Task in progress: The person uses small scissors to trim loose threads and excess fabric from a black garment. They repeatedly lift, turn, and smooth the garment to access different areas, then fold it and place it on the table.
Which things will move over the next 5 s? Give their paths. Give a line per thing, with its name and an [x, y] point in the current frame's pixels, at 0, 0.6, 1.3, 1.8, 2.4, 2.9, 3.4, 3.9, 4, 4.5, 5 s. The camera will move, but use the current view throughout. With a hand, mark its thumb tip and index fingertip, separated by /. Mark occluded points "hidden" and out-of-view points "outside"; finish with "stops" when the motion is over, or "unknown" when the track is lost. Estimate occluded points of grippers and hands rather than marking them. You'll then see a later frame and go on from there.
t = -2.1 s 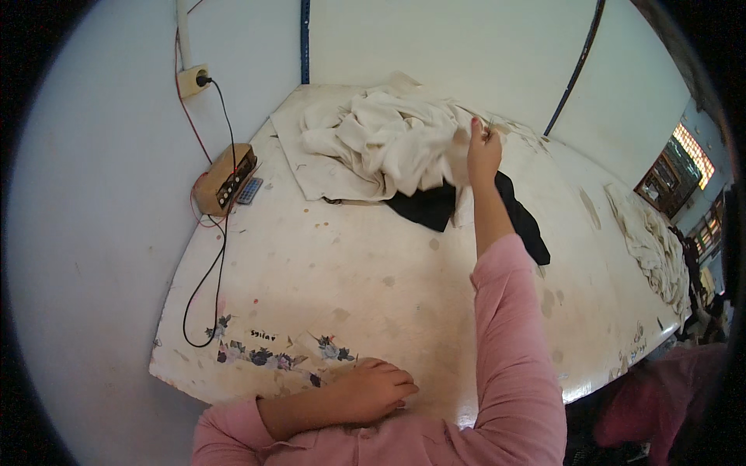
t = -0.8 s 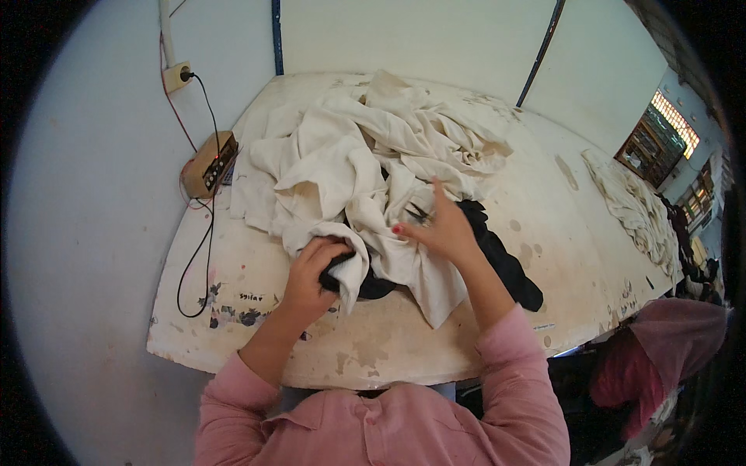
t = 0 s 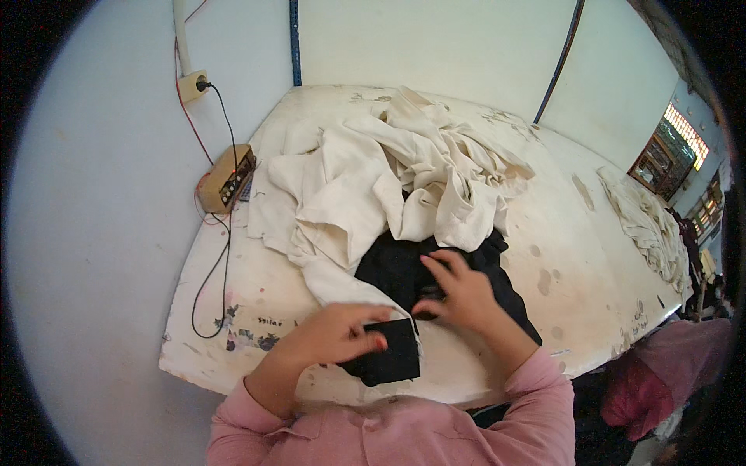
black button-up shirt: [420, 285] [620, 245] [616, 187] [392, 239] [385, 226] [380, 237] [377, 249] [382, 251] [381, 248] [379, 255] [392, 255]
bunch of cream garments: [379, 181] [370, 176] [366, 192] [431, 154] stops
small yellow-handled thread scissors: [431, 291] hidden hidden hidden [475, 276] [449, 318] [460, 303] [451, 339] [443, 334] [462, 286] [483, 217]
left hand: [386, 348]/[388, 318] [369, 313]/[369, 295] [429, 312]/[424, 274] [321, 287]/[334, 275] [360, 252]/[356, 228] [415, 317]/[419, 293] [388, 312]/[378, 280] [373, 317]/[378, 305] [381, 324]/[388, 308] [360, 317]/[367, 313] [377, 289]/[339, 240]
right hand: [421, 302]/[425, 259] [634, 268]/[634, 253] [658, 257]/[661, 251] [481, 215]/[497, 191] [465, 285]/[475, 274] [427, 318]/[438, 274] [439, 296]/[454, 269] [437, 336]/[431, 320] [443, 326]/[427, 315] [450, 213]/[464, 158] [445, 240]/[437, 221]

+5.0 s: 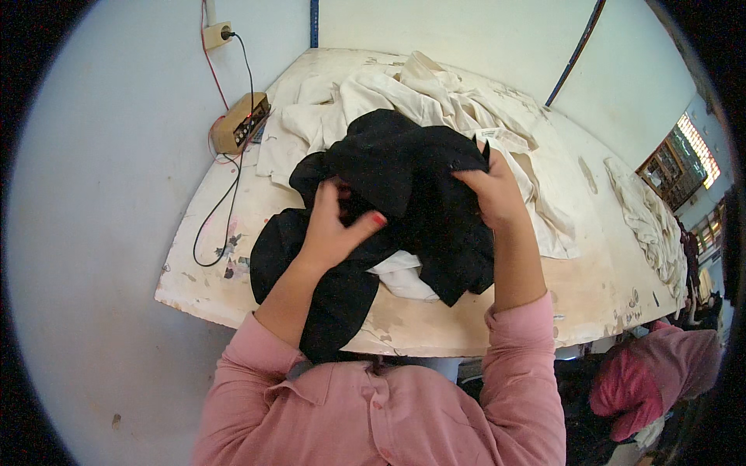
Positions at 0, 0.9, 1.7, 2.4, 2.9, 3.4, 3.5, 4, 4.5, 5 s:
black button-up shirt: [396, 204] [362, 224] [463, 149] [409, 232] [410, 237] [371, 248] [366, 241] [383, 245] [391, 235] [401, 229]
small yellow-handled thread scissors: [483, 153] [523, 180] hidden hidden hidden [493, 283] [486, 283] [444, 287] [437, 272] [480, 267]
left hand: [379, 220]/[346, 173] [323, 109]/[339, 86] [281, 42]/[312, 42] [418, 335]/[433, 308] [87, 205]/[97, 185] [89, 266]/[101, 246] [106, 289]/[118, 265] [301, 277]/[291, 232] [366, 286]/[358, 250] [371, 278]/[350, 239]
right hand: [446, 170]/[440, 154] [484, 184]/[504, 151] [670, 161]/[677, 153] [490, 277]/[513, 260] [558, 281]/[561, 277] [478, 278]/[487, 260] [430, 296]/[438, 273] [418, 281]/[425, 264] [404, 268]/[415, 285] [466, 268]/[486, 250]

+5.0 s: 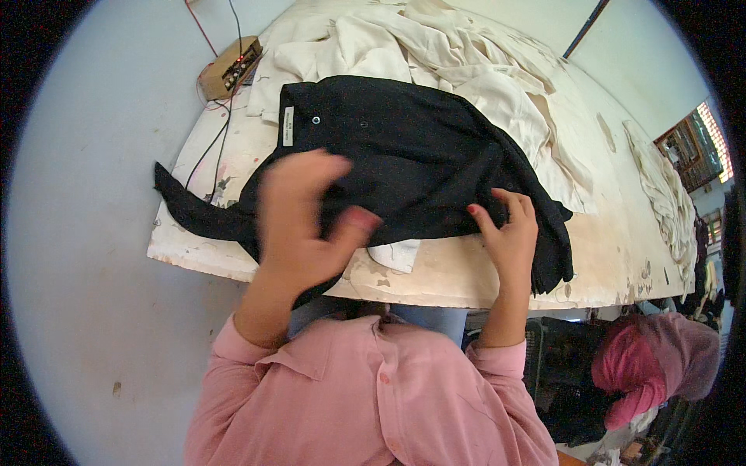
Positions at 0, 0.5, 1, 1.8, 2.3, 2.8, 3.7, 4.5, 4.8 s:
black button-up shirt: [402, 163] [384, 177] [382, 191] [396, 194] [375, 180] [375, 194] [388, 204] [374, 202] [421, 209]
small yellow-handled thread scissors: [490, 208] [523, 207] [545, 208] [511, 208] [534, 182] [486, 224] [391, 300] hidden hidden
left hand: [362, 213]/[336, 167] [180, 173]/[187, 167] [216, 142]/[211, 121] [376, 174]/[367, 130] [448, 240]/[427, 212] [385, 144]/[389, 165] [385, 187]/[386, 151] [305, 190]/[313, 157] [361, 101]/[397, 85]
right hand: [475, 209]/[497, 191] [517, 251]/[523, 223] [527, 197]/[530, 202] [485, 204]/[482, 207] [545, 131]/[527, 133] [443, 199]/[457, 176] [374, 315]/[357, 291] [457, 228]/[467, 211] [646, 272]/[643, 252]

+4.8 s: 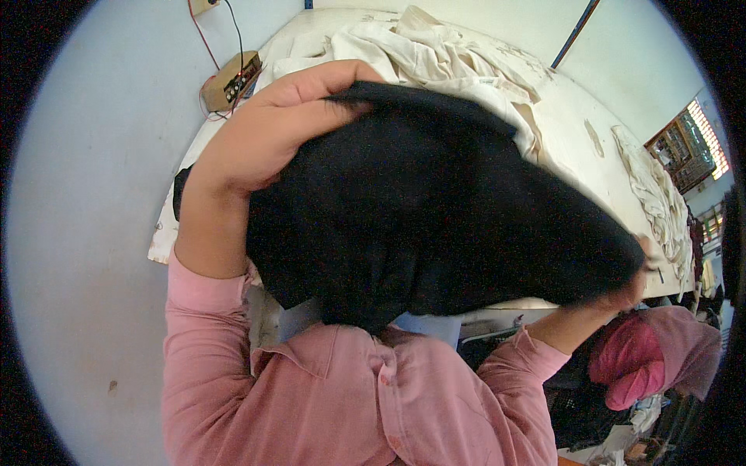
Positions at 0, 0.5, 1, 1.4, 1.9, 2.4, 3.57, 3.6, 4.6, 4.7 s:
black button-up shirt: [408, 210] [353, 186] [388, 150] [376, 195] [378, 190] [358, 199] [353, 215] [354, 215] [348, 208] [348, 208]
small yellow-handled thread scissors: hidden hidden [624, 157] [420, 207] [460, 160] hidden [405, 173] [403, 171] [397, 158] [415, 192]
left hand: [352, 112]/[383, 97] [343, 217]/[334, 187] [220, 141]/[229, 88] [346, 141]/[371, 130] [338, 178]/[356, 134] [285, 250]/[297, 239] [344, 146]/[344, 148] [343, 143]/[344, 146] [255, 107]/[252, 102] [228, 126]/[220, 119]
right hand: [632, 263]/[627, 244] [391, 189]/[402, 164] [608, 143]/[605, 141] [405, 220]/[420, 166] [437, 155]/[445, 133] [418, 132]/[420, 126] [398, 178]/[393, 164] [396, 176]/[392, 162] [381, 161]/[382, 145] [382, 201]/[391, 184]

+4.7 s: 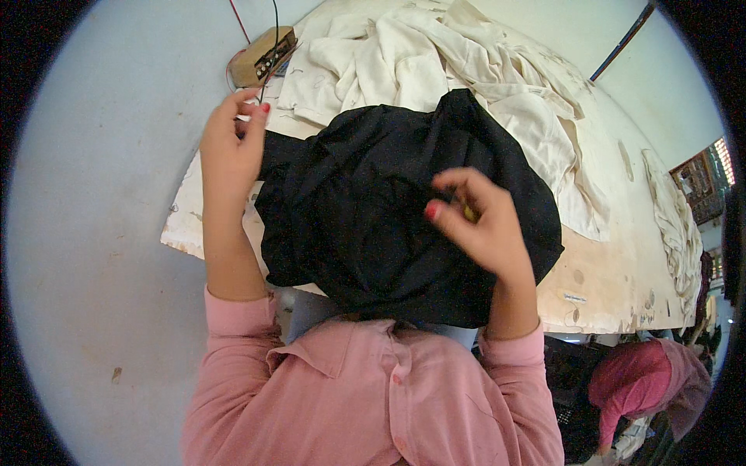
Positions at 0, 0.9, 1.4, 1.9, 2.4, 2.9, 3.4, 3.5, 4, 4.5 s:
black button-up shirt: [390, 216] [389, 206] [397, 223] [380, 224] [384, 230] [374, 230] [389, 229] [404, 232] [442, 214] [452, 183]
small yellow-handled thread scissors: [464, 206] [429, 216] [567, 155] [427, 225] [463, 214] [453, 191] [538, 210] [508, 225] [591, 224] [588, 214]
left hand: [265, 106]/[256, 97] [321, 70]/[317, 58] [359, 147]/[348, 124] [332, 136]/[335, 134] [340, 234]/[323, 203] [263, 209]/[281, 198] [295, 212]/[296, 167] [363, 228]/[362, 165] [356, 177]/[357, 172] [491, 234]/[480, 226]
right hand: [430, 211]/[439, 193] [401, 216]/[413, 197] [550, 134]/[551, 134] [418, 238]/[422, 205] [436, 210]/[438, 190] [459, 196]/[456, 166] [487, 223]/[495, 174] [455, 240]/[455, 193] [578, 218]/[583, 200] [552, 221]/[560, 190]

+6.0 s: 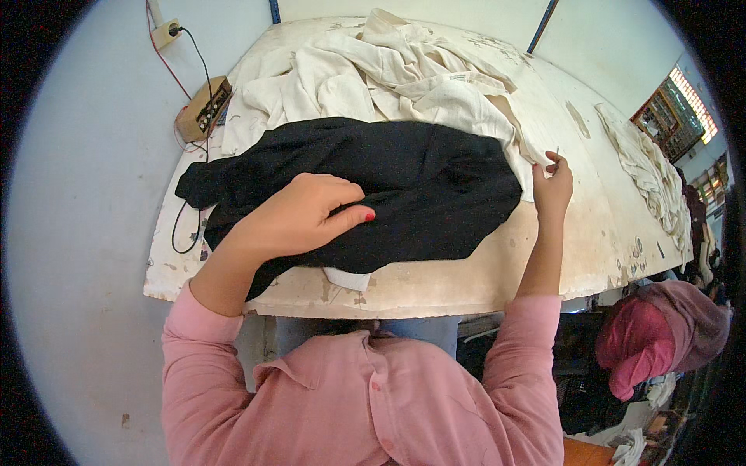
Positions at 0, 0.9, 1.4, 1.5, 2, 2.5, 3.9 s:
black button-up shirt: [373, 192] [377, 216] [373, 220] [376, 217] [373, 221] stops
small yellow-handled thread scissors: [555, 161] [393, 325] [495, 163] [506, 176] [443, 316] [473, 316] [492, 281]
left hand: [369, 221]/[352, 212] [348, 148]/[342, 130] [337, 164]/[335, 154] [341, 157]/[335, 141] [350, 245]/[326, 235] [347, 143]/[349, 145] [327, 152]/[325, 144]
right hand: [535, 161]/[542, 155] [396, 331]/[380, 302] [473, 159]/[478, 148] [483, 171]/[487, 157] [445, 321]/[433, 299] [472, 308]/[464, 288] [464, 292]/[475, 237]

